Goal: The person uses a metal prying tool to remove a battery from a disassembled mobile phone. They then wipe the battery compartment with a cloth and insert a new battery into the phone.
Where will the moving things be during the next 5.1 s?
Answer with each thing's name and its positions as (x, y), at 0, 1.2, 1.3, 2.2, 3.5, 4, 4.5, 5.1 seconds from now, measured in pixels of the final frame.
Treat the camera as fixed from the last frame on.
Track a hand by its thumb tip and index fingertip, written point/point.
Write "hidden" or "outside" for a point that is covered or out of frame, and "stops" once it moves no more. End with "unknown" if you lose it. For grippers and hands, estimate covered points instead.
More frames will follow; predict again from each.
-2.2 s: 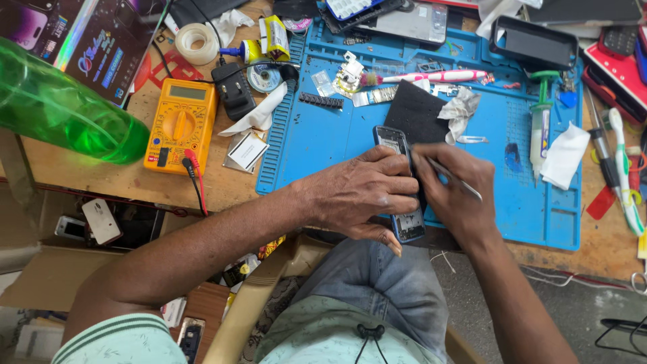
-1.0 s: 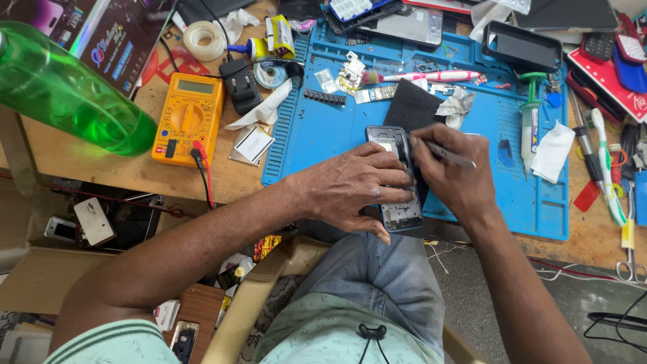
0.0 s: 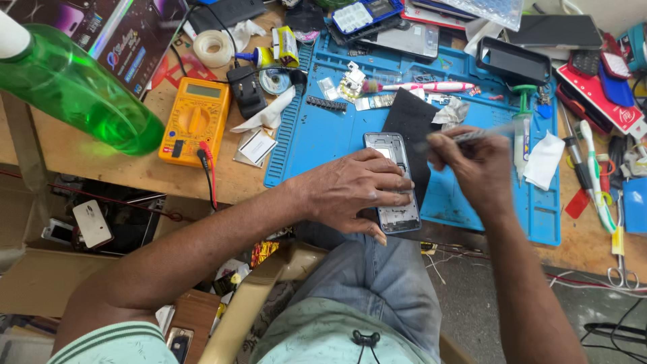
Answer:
metal tweezers: (473, 136) (464, 167) stops
crumpled grey-white wiping cloth: (451, 112) (438, 113) (437, 112) (433, 111) outside outside outside (435, 142)
left hand: (379, 244)/(407, 199) (358, 229)/(371, 192) (356, 229)/(370, 195) (287, 171)/(280, 138) (148, 49)/outside (153, 38)/outside (150, 36)/outside (382, 234)/(405, 176)
right hand: (435, 135)/(433, 140) (456, 107)/(449, 97) (458, 104)/(450, 99) (450, 94)/(445, 79) outside outside (84, 2)/outside (444, 155)/(439, 147)

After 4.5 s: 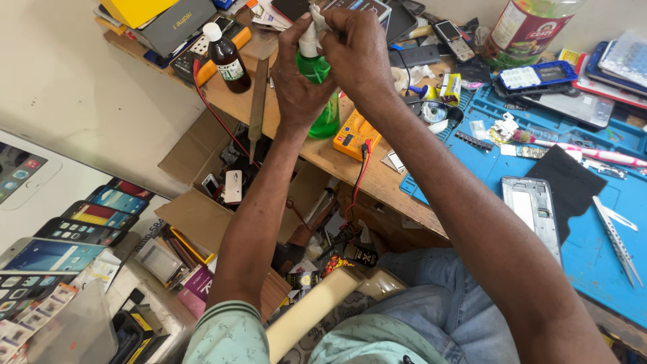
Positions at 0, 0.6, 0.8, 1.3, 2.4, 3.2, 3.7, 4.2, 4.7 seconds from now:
crumpled grey-white wiping cloth: (319, 19) (572, 210) (545, 231) (541, 264) (535, 208) (534, 197) (536, 199) (530, 202) (537, 205)
left hand: (354, 61)/(308, 12) (481, 281)/(528, 232) (483, 284)/(521, 247) (491, 296)/(521, 256) (494, 298)/(521, 258) stops
right hand: (324, 34)/(314, 27) (581, 232)/(576, 222) (562, 266)/(552, 240) (552, 289)/(542, 251) (545, 236)/(539, 222) (554, 238)/(541, 215) (550, 232)/(538, 207) (545, 236)/(535, 206) (549, 232)/(534, 199)

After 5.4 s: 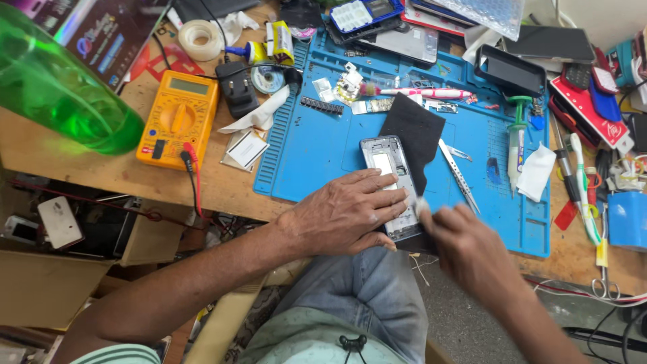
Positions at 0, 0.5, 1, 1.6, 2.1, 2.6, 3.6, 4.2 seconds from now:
crumpled grey-white wiping cloth: (421, 206) (423, 215) (425, 222) (405, 172) (407, 166) (415, 196) (416, 190) (456, 161)
left hand: (390, 252)/(403, 203) (386, 253)/(399, 202) (385, 253)/(399, 203) (385, 253)/(399, 203) (387, 253)/(398, 201) (389, 252)/(402, 200) (387, 251)/(398, 200) (379, 204)/(376, 138)
right hand: (438, 239)/(421, 208) (433, 242)/(420, 213) (433, 245)/(419, 215) (417, 205)/(410, 186) (420, 208)/(410, 185) (423, 209)/(412, 183) (418, 215)/(409, 191) (441, 199)/(443, 178)

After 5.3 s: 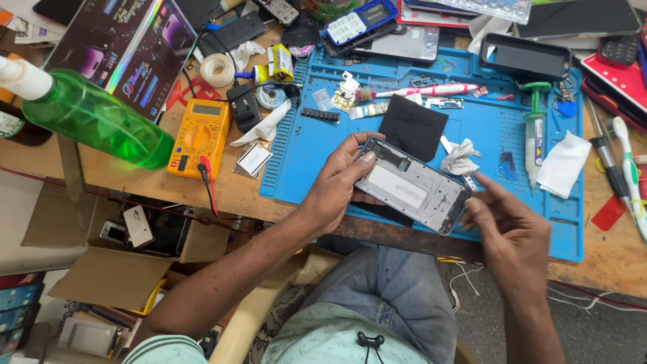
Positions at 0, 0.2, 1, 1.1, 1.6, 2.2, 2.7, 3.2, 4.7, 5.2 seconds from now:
disassembled phone frame: (410, 186) (408, 183) (377, 175) (388, 177) (403, 183) (403, 183) (403, 184) (403, 184) (408, 181) (409, 179)
green and white toothbrush: (629, 172) (629, 172) (601, 156) (617, 162) (563, 160) (474, 156) (467, 157) (465, 183) (502, 190) (585, 204)
left hand: (370, 154)/(383, 143) (368, 156)/(378, 137) (360, 200)/(357, 129) (366, 200)/(370, 131) (375, 206)/(378, 141) (376, 209)/(380, 142) (377, 210)/(380, 144) (378, 211)/(379, 142) (367, 203)/(378, 138) (377, 211)/(387, 169)
right hand: (472, 204)/(480, 177) (525, 165)/(539, 145) (614, 157)/(627, 153) (606, 156)/(620, 160) (583, 147)/(581, 132) (452, 154)/(430, 149) (450, 162)/(426, 151) (449, 179)/(424, 165) (486, 204)/(466, 188) (577, 202)/(582, 180)

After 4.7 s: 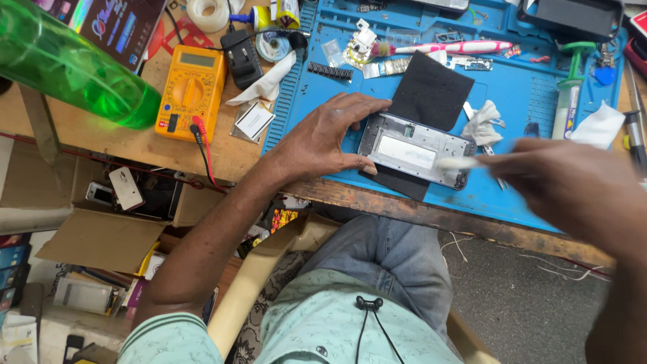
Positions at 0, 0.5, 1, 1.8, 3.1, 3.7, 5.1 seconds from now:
disassembled phone frame: (417, 151) (419, 149) (420, 147) (400, 140) (409, 144) (412, 149) (415, 147)
crumpled grey-white wiping cloth: (483, 124) (483, 124) (483, 124) (483, 124) (429, 222) (444, 109) (445, 104)
green and white toothbrush: (516, 164) (600, 181) (603, 194) (608, 215) (609, 187) stops
left hand: (371, 172)/(388, 101) (382, 181)/(397, 137) (378, 181)/(406, 160) (367, 178)/(363, 122) (407, 219)/(422, 209) (410, 214)/(440, 169) (418, 211)/(439, 165)
right hand: (493, 176)/(474, 159) (587, 177)/(597, 156) (591, 189)/(602, 172) (557, 152)/(565, 135) (435, 219)/(439, 207) (448, 110)/(453, 98) (457, 99)/(451, 92)

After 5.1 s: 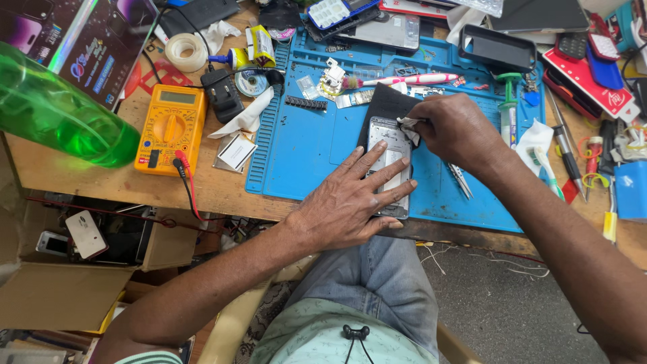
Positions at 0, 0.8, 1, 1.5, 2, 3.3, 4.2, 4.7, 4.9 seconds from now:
disassembled phone frame: (388, 168) (383, 159) (382, 159) (375, 156) (374, 155) (371, 151) (381, 153) (384, 150) (388, 156)
crumpled grey-white wiping cloth: (409, 127) (446, 131) (425, 145) (414, 156) (415, 158) (396, 125) (407, 162) (382, 169) (347, 171)
left hand: (398, 227)/(412, 183) (374, 222)/(380, 187) (384, 193)/(387, 143) (368, 184)/(387, 147) (369, 182)/(387, 145) (375, 176)/(387, 138) (341, 196)/(343, 137) (337, 191)/(345, 130) (328, 189)/(349, 130)
right hand: (418, 123)/(412, 117) (452, 128)/(446, 119) (431, 144)/(424, 135) (426, 157)/(416, 149) (429, 161)/(421, 154) (407, 123)/(404, 116) (404, 201)/(400, 162) (389, 219)/(382, 181) (364, 224)/(351, 189)

